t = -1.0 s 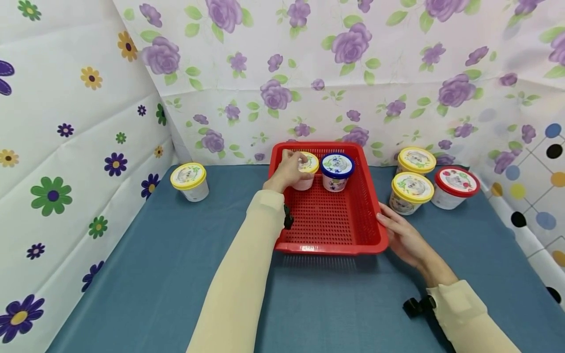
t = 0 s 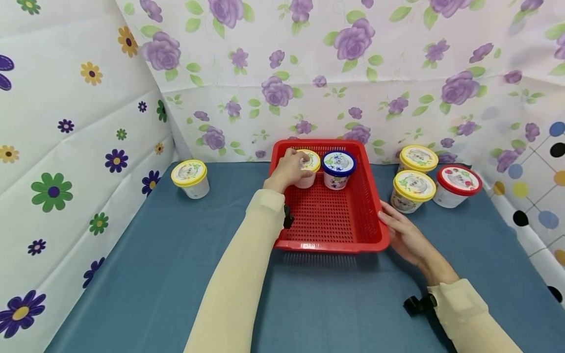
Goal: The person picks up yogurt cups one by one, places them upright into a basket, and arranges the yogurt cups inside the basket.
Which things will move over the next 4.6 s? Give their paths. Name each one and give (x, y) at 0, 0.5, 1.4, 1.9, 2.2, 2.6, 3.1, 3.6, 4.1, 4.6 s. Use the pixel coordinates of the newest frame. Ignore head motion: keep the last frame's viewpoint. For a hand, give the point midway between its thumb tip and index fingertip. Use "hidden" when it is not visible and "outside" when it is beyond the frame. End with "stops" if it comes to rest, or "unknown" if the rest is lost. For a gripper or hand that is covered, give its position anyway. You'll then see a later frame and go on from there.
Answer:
left hand: (307, 167) (306, 165) (303, 154) (290, 140) (274, 140) (257, 146) (245, 155) (230, 159) (205, 163) (188, 169)

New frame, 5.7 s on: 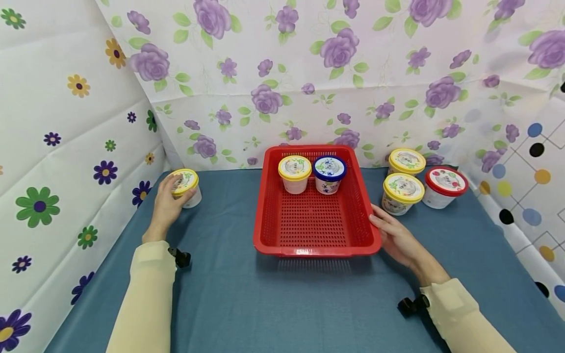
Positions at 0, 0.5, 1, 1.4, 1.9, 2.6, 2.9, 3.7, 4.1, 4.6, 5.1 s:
yogurt cup with yellow lid: (185, 187) (184, 188) (184, 188) (185, 186) (186, 182) (201, 164) (209, 158) (226, 150) (238, 147) (256, 144) (272, 145)

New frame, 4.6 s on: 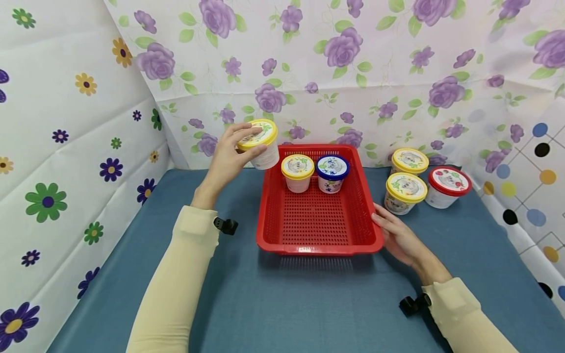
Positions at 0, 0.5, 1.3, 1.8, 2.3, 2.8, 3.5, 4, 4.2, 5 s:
yogurt cup with yellow lid: (260, 143) (276, 144) (297, 147) (311, 151) (322, 157) (330, 175) (330, 192) (333, 198) stops
left hand: (261, 140) (276, 141) (299, 144) (312, 148) (322, 157) (331, 174) (333, 189) (335, 197) stops

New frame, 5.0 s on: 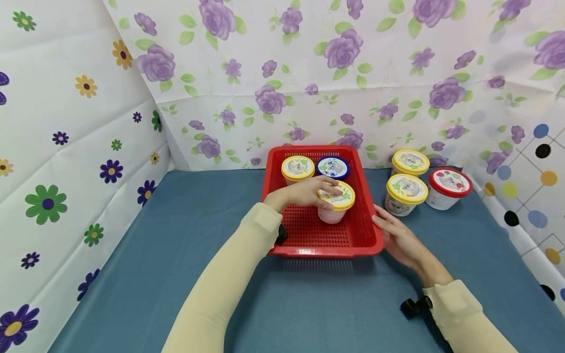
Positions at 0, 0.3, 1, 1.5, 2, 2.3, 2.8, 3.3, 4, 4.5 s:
left hand: (332, 200) (330, 199) (331, 200) (331, 199) (333, 197) (331, 189) (317, 174) (304, 162) (271, 163) (261, 172)

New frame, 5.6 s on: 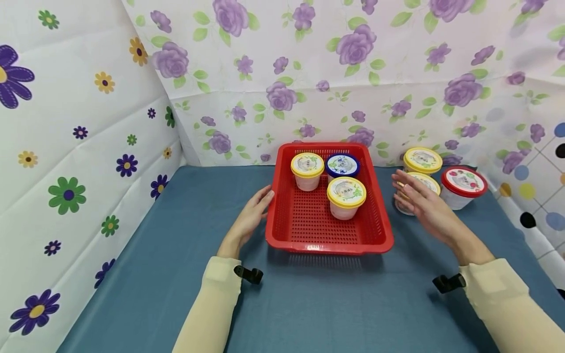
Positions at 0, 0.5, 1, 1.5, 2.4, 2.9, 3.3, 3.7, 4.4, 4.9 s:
left hand: (270, 188) (274, 190) (274, 195) (275, 198) stops
right hand: (393, 179) (405, 174) (410, 181) (409, 186) stops

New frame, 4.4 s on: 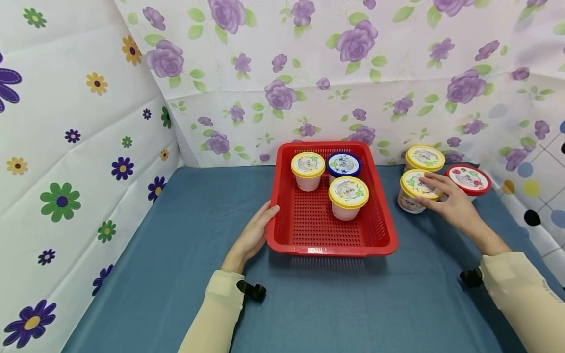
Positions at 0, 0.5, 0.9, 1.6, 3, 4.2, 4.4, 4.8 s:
yogurt cup with yellow lid: (418, 190) (417, 191) (417, 187) (416, 181) (411, 163) (391, 155) (387, 154) (375, 152)
right hand: (411, 187) (410, 187) (410, 183) (408, 178) (404, 162) (386, 154) (382, 152) (371, 148)

